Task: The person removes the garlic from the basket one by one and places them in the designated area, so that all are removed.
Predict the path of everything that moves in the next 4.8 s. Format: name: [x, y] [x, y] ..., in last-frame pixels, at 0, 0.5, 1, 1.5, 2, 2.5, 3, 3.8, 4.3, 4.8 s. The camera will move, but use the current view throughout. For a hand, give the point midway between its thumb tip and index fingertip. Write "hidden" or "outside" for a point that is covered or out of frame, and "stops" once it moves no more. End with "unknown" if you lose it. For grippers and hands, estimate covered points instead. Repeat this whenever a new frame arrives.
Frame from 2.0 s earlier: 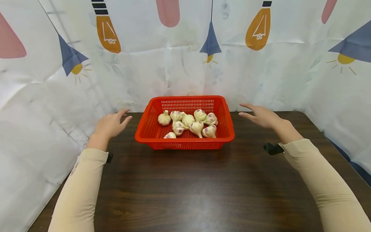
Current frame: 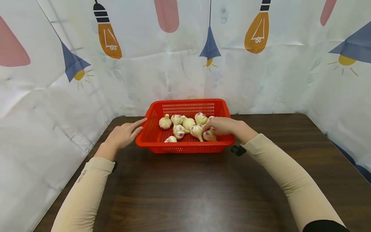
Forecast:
white garlic bulb: [210, 136] [210, 135] [209, 135] [211, 131] [213, 127] [219, 118] [230, 114] [250, 109] [259, 113] [270, 117]
right hand: [202, 133] [200, 134] [201, 135] [205, 129] [208, 125] [216, 118] [227, 113] [248, 107] [258, 111] [269, 115]

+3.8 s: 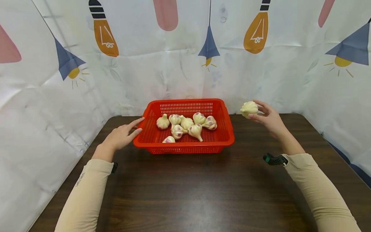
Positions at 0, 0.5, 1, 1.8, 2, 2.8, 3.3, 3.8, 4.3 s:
white garlic bulb: [249, 109] [257, 113] [268, 117] [272, 120] stops
right hand: [247, 107] [257, 111] [267, 115] [272, 118] [270, 119] [271, 120] [273, 120] [279, 115] [268, 104]

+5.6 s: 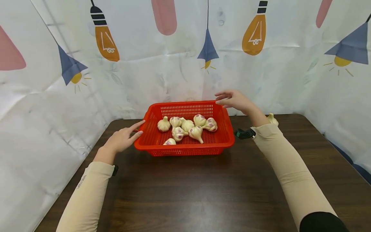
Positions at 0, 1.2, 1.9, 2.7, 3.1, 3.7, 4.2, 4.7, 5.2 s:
white garlic bulb: [211, 125] [211, 126] [211, 126] [210, 121] [210, 117] [212, 111] [222, 107] [243, 102] [265, 106]
right hand: [210, 99] [200, 121] [203, 126] [204, 121] [204, 117] [207, 112] [218, 107] [240, 103] [263, 105]

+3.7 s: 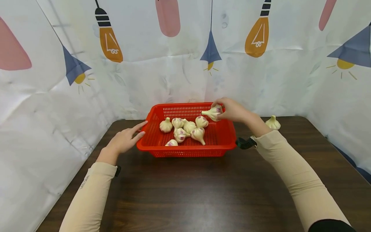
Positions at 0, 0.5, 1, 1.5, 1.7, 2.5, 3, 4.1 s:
white garlic bulb: [214, 113] [224, 108] [245, 104] [267, 107] [273, 108] [290, 112] [293, 117] [289, 124]
right hand: [209, 113] [220, 108] [242, 104] [265, 107] [272, 108] [289, 113] [295, 117] [291, 124]

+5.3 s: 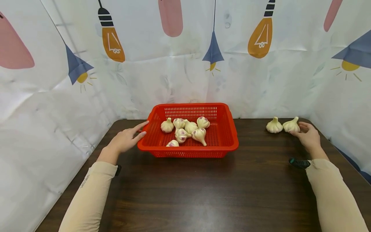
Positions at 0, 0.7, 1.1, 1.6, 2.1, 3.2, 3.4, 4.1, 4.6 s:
right hand: [294, 126] [301, 121] [301, 113] [286, 103] [260, 103] [204, 119] [197, 123] [193, 131] [193, 136]

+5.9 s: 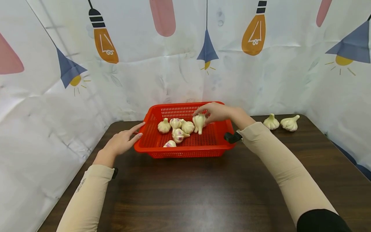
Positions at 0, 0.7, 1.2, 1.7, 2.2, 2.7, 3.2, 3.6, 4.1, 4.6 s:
white garlic bulb: [199, 122] [203, 118] [218, 114] [244, 108] [273, 106] [294, 113] [307, 120] [312, 126] [312, 128] [309, 127]
right hand: [193, 121] [197, 117] [215, 114] [242, 107] [272, 106] [293, 112] [309, 118] [314, 124] [315, 127] [311, 125]

